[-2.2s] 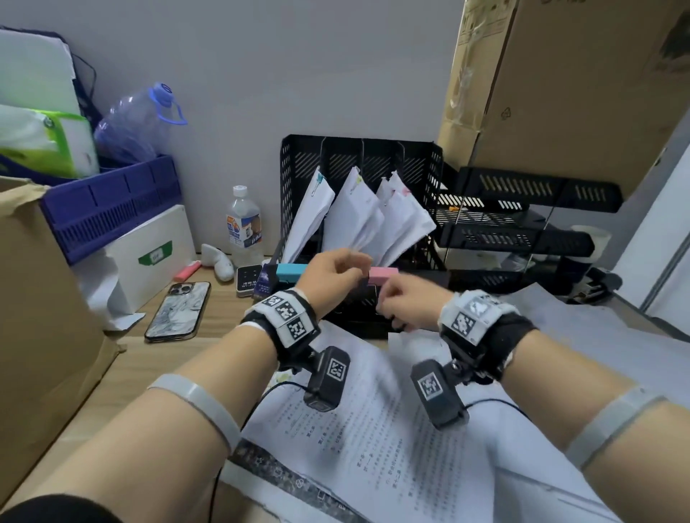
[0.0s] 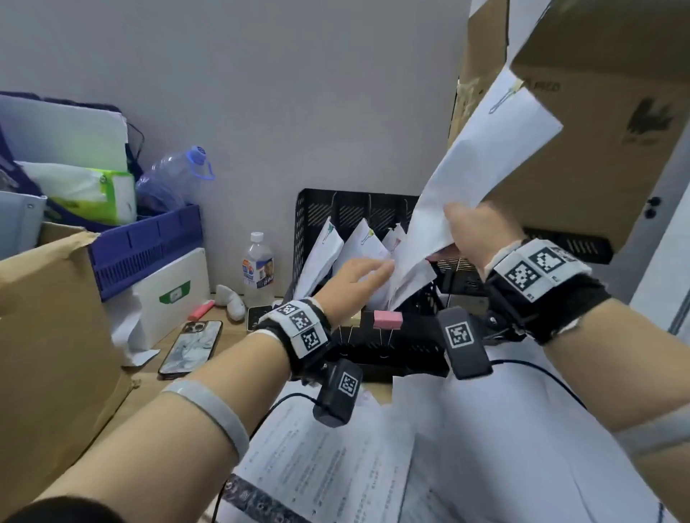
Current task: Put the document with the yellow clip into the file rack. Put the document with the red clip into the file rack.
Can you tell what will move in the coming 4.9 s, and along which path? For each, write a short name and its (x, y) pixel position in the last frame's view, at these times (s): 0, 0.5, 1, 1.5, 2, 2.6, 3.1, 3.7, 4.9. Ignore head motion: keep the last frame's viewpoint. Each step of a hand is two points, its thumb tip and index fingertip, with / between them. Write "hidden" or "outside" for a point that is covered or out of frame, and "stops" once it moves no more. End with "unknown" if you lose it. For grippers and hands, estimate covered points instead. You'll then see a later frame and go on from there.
document with yellow clip: hidden (429, 185) (383, 202) (353, 223) (355, 172) (346, 250) (366, 268) stops
document with red clip: (329, 464) (329, 464) (329, 464) (329, 464) (329, 464) (329, 464) (329, 464) (321, 451) (447, 353)
left hand: (397, 267)/(395, 263) (362, 302)/(344, 267) (345, 287)/(326, 246) (341, 293)/(330, 245) (336, 294)/(329, 249) (347, 296)/(335, 253) (295, 359)/(298, 363) (273, 368)/(268, 349) (390, 346)/(404, 342)

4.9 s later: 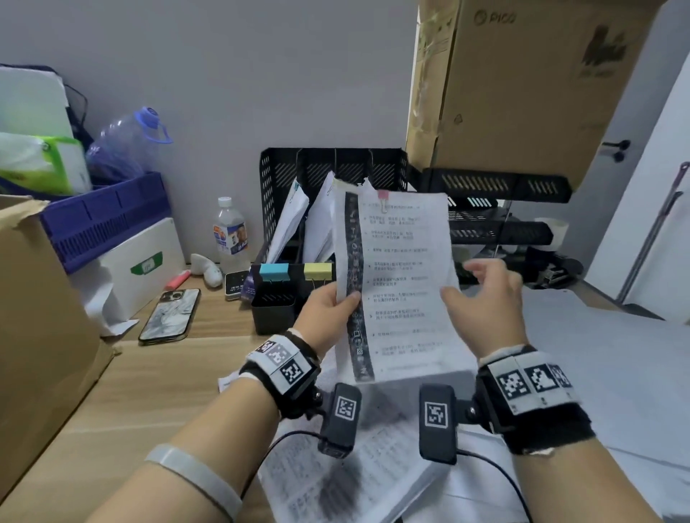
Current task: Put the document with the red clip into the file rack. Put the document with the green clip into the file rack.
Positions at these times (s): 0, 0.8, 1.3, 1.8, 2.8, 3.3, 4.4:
document with red clip: (399, 286) (436, 176) (381, 166) (370, 167) (367, 207) (378, 214) (378, 214)
document with green clip: (345, 458) (345, 458) (345, 458) (345, 458) (345, 458) (345, 458) (330, 367)
left hand: (357, 292)/(370, 288) (373, 265)/(365, 245) (357, 256)/(346, 219) (355, 261)/(351, 232) (343, 260)/(355, 244) (285, 350)/(293, 339) (291, 350)/(298, 345)
right hand: (441, 286)/(463, 266) (434, 190)/(431, 185) (383, 175)/(380, 169) (349, 190)/(379, 191) (354, 240)/(368, 250) (337, 367)/(357, 362) (382, 305)/(383, 310)

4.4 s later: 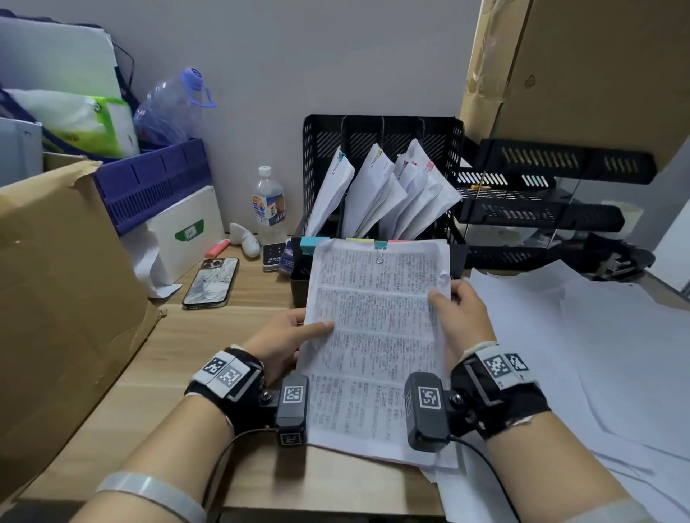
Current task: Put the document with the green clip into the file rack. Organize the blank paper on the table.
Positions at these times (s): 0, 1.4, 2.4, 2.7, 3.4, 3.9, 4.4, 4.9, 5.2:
document with green clip: (377, 347) (395, 100) (329, 64) (329, 26) (335, 104) (322, 168) (335, 190) stops
stack of blank white paper: (588, 361) (588, 361) (588, 361) (588, 361) (588, 361) (588, 361) (588, 361) (588, 361) (566, 357)
left hand: (331, 326)/(337, 321) (330, 227)/(310, 192) (306, 223)/(300, 190) (307, 224)/(298, 190) (302, 230)/(298, 193) (308, 232)/(300, 192) (354, 208)/(361, 201) (460, 330)/(451, 328) (486, 344)/(466, 336)
right hand: (429, 286)/(430, 292) (420, 98)/(390, 58) (345, 81)/(328, 53) (351, 53)/(345, 33) (340, 143)/(330, 151) (318, 210)/(322, 217) (360, 228)/(348, 238) (573, 351)/(583, 358) (586, 408)/(595, 406)

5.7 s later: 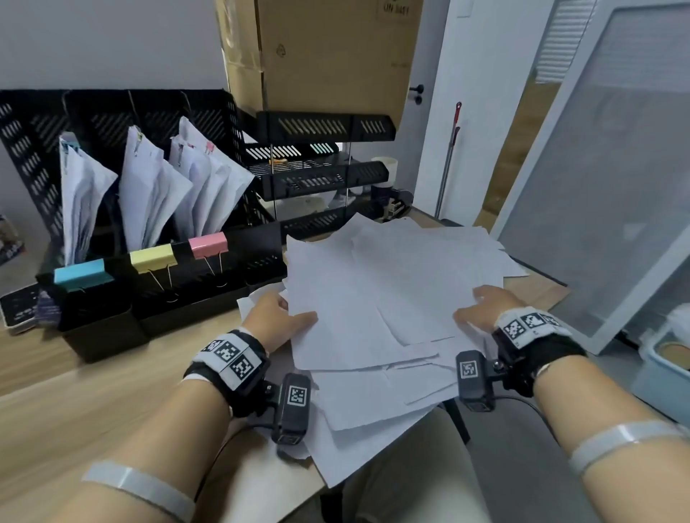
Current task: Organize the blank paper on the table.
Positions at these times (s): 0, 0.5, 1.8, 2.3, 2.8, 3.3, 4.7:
stack of blank white paper: (383, 302) (410, 332) (475, 297) (480, 317) (455, 297) (482, 301) (515, 220)
left hand: (314, 314)/(297, 318) (299, 308)/(291, 326) (329, 302)/(333, 297) (342, 298)/(332, 283) (345, 297)/(326, 279) (352, 291)/(338, 275) (384, 218)/(361, 208)
right hand: (456, 315)/(475, 296) (461, 326)/(451, 310) (459, 319)/(477, 307) (466, 282)/(447, 306) (430, 331)/(438, 326) (473, 320)/(467, 319) (457, 253)/(471, 236)

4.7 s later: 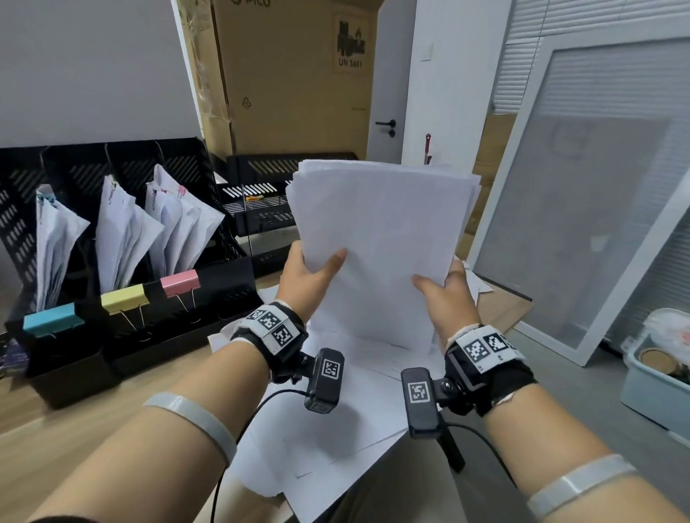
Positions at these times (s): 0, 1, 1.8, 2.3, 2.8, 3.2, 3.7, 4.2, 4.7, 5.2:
stack of blank white paper: (379, 253) (416, 316) (399, 323) (397, 214) (379, 256) (350, 288) (333, 280) (369, 270) (339, 373) (332, 381)
left hand: (343, 248)/(324, 239) (352, 310)/(340, 302) (363, 328)/(352, 317) (350, 264)/(342, 247) (320, 286)/(317, 281) (297, 313)/(291, 304) (292, 319)/(292, 291) (267, 319)/(273, 319) (245, 368)/(232, 385) (303, 373)/(292, 367)
right hand: (414, 276)/(427, 259) (475, 332)/(467, 331) (436, 338)/(431, 333) (433, 249)/(435, 238) (421, 285)/(417, 276) (375, 300)/(379, 305) (354, 294)/(362, 284) (395, 285)/(403, 267) (400, 344)/(396, 339) (384, 352)/(371, 332)

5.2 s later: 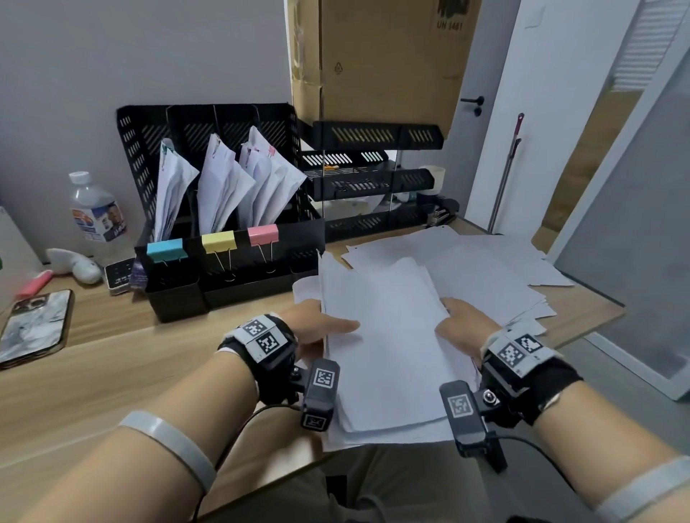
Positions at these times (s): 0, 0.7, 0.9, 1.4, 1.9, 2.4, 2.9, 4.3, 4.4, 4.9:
stack of blank white paper: (388, 345) (390, 240) (391, 243) (399, 242) (456, 254) (460, 300) (451, 299) (441, 228) (431, 242) (468, 256)
left hand: (363, 330)/(352, 325) (350, 216)/(337, 202) (356, 225)/(345, 214) (357, 232)/(350, 224) (376, 247)/(371, 236) (415, 280)/(396, 262) (426, 282)/(402, 264) (405, 219)/(394, 207) (399, 230)/(392, 220) (389, 257)/(387, 264)
right hand: (443, 328)/(431, 308) (438, 241)/(444, 221) (442, 227)/(442, 216) (442, 236)/(447, 222) (488, 288)/(483, 274) (481, 328)/(498, 330) (478, 324)/(482, 327) (481, 240)/(489, 230) (474, 250)/(478, 241) (518, 264)/(515, 257)

